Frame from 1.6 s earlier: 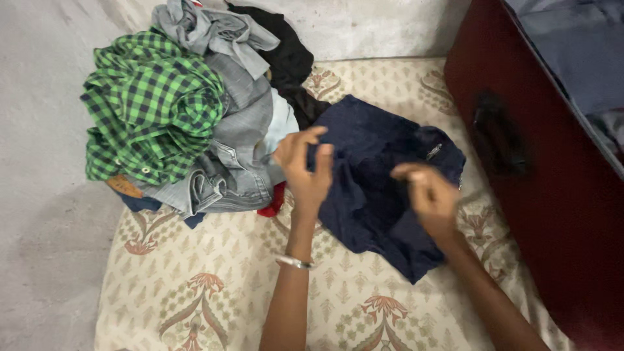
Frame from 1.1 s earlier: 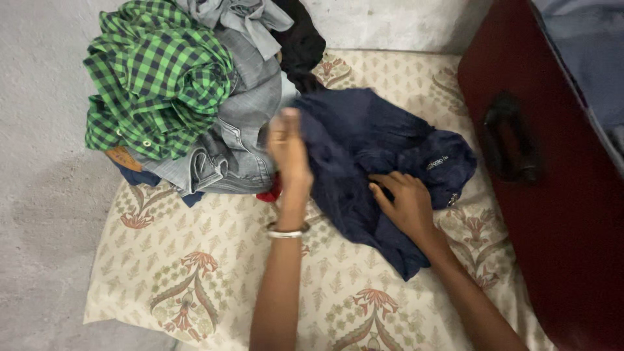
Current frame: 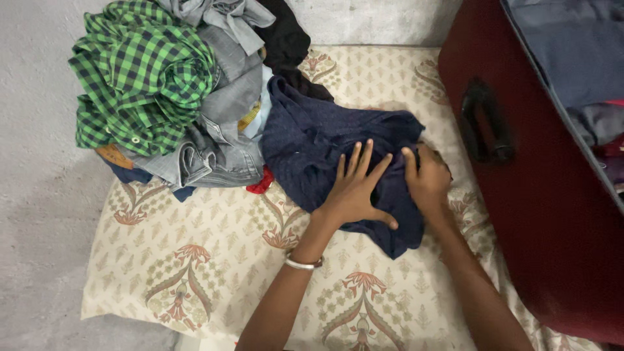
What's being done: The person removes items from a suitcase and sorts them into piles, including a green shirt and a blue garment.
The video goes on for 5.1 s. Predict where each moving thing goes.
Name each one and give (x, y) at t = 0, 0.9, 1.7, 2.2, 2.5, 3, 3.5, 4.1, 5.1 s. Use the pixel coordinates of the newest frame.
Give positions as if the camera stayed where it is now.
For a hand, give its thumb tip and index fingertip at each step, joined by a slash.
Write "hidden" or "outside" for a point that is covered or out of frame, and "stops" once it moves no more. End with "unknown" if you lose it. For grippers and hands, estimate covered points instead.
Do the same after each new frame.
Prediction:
navy blue zip-neck shirt: (346, 166) (320, 207) (361, 207) (357, 200) (356, 200) (356, 199) (359, 203) (362, 208) (362, 195)
left hand: (395, 228)/(388, 155) (302, 200)/(316, 189) (354, 160)/(346, 143) (274, 135)/(282, 141) (282, 131)/(276, 128) (293, 135)/(286, 150) (316, 125)/(308, 133) (379, 120)/(375, 124) (378, 133)/(362, 105)
right hand: (405, 151)/(412, 151) (449, 133)/(407, 131) (423, 137)/(399, 140) (419, 148)/(431, 145) (426, 143)/(426, 141) (419, 146)/(424, 145) (362, 167)/(382, 140) (371, 166)/(380, 145) (367, 168)/(375, 147)

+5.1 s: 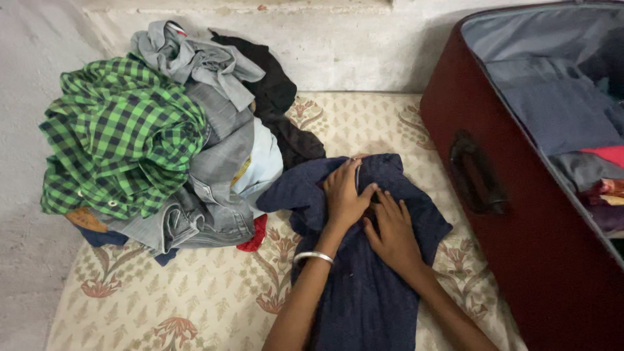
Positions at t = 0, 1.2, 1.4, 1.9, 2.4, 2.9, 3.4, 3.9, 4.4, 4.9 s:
navy blue zip-neck shirt: (363, 252) (361, 256) (363, 258) (362, 258) (362, 253) (370, 251) (365, 255) (366, 252) (365, 260) (363, 266)
left hand: (374, 186)/(357, 158) (367, 185)/(356, 158) (367, 185)/(358, 159) (366, 188)/(357, 160) (367, 187)/(352, 155) (363, 186)/(349, 156) (367, 191)/(344, 152) (366, 191)/(357, 166) (368, 215)/(353, 180) (371, 213)/(363, 210)
right hand: (366, 223)/(372, 200) (367, 222)/(372, 201) (369, 219)/(372, 201) (358, 231)/(360, 212) (364, 223)/(367, 203) (359, 180)/(352, 167) (372, 164)/(355, 170) (363, 177)/(353, 165) (358, 183)/(350, 166) (359, 182)/(352, 167)

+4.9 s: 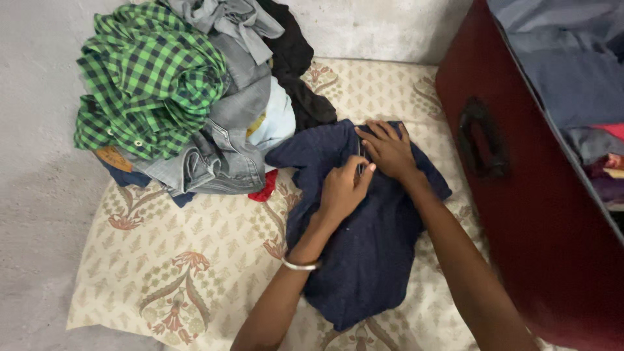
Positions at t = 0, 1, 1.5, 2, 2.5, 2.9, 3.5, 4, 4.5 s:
navy blue zip-neck shirt: (361, 220) (361, 225) (359, 224) (353, 228) (350, 228) (351, 227) (349, 225) (352, 220) (355, 219)
left hand: (374, 168)/(366, 165) (363, 173)/(352, 157) (364, 172)/(350, 153) (349, 154)/(362, 156) (328, 148)/(330, 141) (294, 142)/(311, 138) (276, 139)/(302, 129) stops
right hand: (364, 144)/(359, 130) (404, 143)/(407, 138) (406, 149)/(407, 151) (392, 160)/(391, 163) (413, 163)/(404, 156) (376, 185)/(377, 170) (404, 164)/(391, 153) (404, 162)/(400, 160) (386, 175)/(378, 161)

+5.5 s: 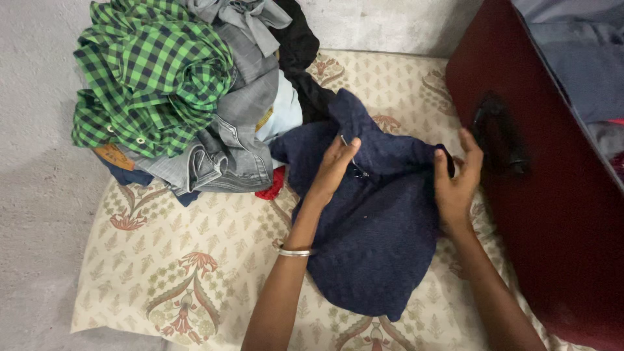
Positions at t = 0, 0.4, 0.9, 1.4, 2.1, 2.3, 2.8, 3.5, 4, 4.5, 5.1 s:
left hand: (355, 143)/(353, 131) (349, 140)/(356, 138) (319, 147)/(297, 128) (359, 140)/(368, 136) (364, 168)/(355, 140) (358, 172)/(349, 169) (274, 129)/(273, 129) (333, 180)/(314, 168) (234, 148)/(219, 121) (383, 185)/(383, 167) (349, 166)/(346, 142)
right hand: (440, 152)/(458, 132) (386, 175)/(400, 142) (391, 167)/(403, 143) (391, 172)/(392, 158) (389, 182)/(389, 165) (388, 180)/(390, 164) (386, 182)/(387, 158) (363, 200)/(365, 175) (364, 211)/(365, 200) (360, 217)/(357, 204) (368, 195)/(365, 181)

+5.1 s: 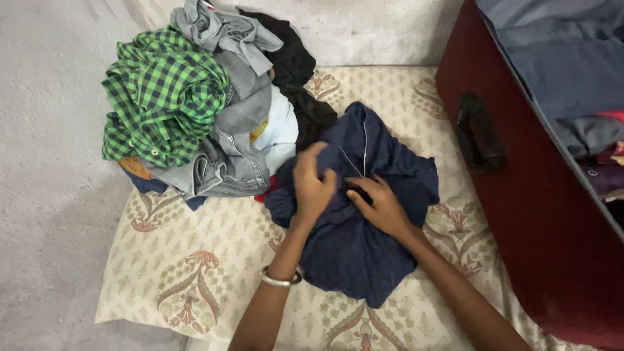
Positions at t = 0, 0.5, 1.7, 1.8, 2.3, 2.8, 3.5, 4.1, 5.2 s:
navy blue zip-neck shirt: (356, 213) (360, 213) (358, 219) (358, 220) (361, 220) (373, 196) (386, 119) (322, 174) (293, 168)
left hand: (331, 171)/(327, 149) (359, 170)/(341, 157) (362, 185)/(352, 167) (361, 185)/(353, 167) (349, 164)/(335, 156) (357, 108)/(342, 93) (410, 185)/(321, 118) (308, 147)/(301, 103) (271, 176)/(290, 165)
right hand: (351, 196)/(349, 185) (352, 195)/(353, 191) (377, 179)/(385, 151) (377, 179)/(389, 148) (376, 170)/(391, 156) (414, 122)/(414, 119) (450, 17)/(399, 10) (389, 198)/(394, 109) (307, 195)/(317, 147)

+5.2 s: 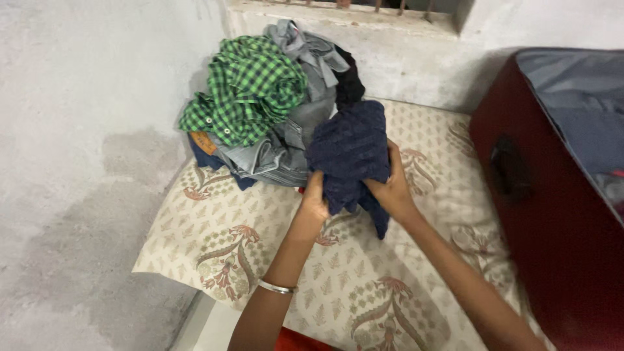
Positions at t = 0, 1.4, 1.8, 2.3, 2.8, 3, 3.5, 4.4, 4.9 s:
navy blue zip-neck shirt: (351, 156) (268, 23) (254, 35) (258, 38) (252, 36) (250, 32) (253, 36) (255, 47) (250, 33)
left hand: (326, 162)/(342, 157) (272, 68)/(264, 54) (256, 66)/(240, 48) (256, 83)/(250, 62) (250, 75)/(234, 51) (251, 72)/(245, 48) (254, 80)/(248, 55) (248, 91)/(245, 69) (249, 88)/(226, 67)
right hand: (364, 176)/(380, 139) (269, 47)/(274, 15) (264, 55)/(268, 27) (272, 66)/(273, 33) (270, 65)/(273, 33) (273, 67)/(274, 33) (272, 67)/(272, 34) (274, 73)/(272, 43) (310, 92)/(323, 58)

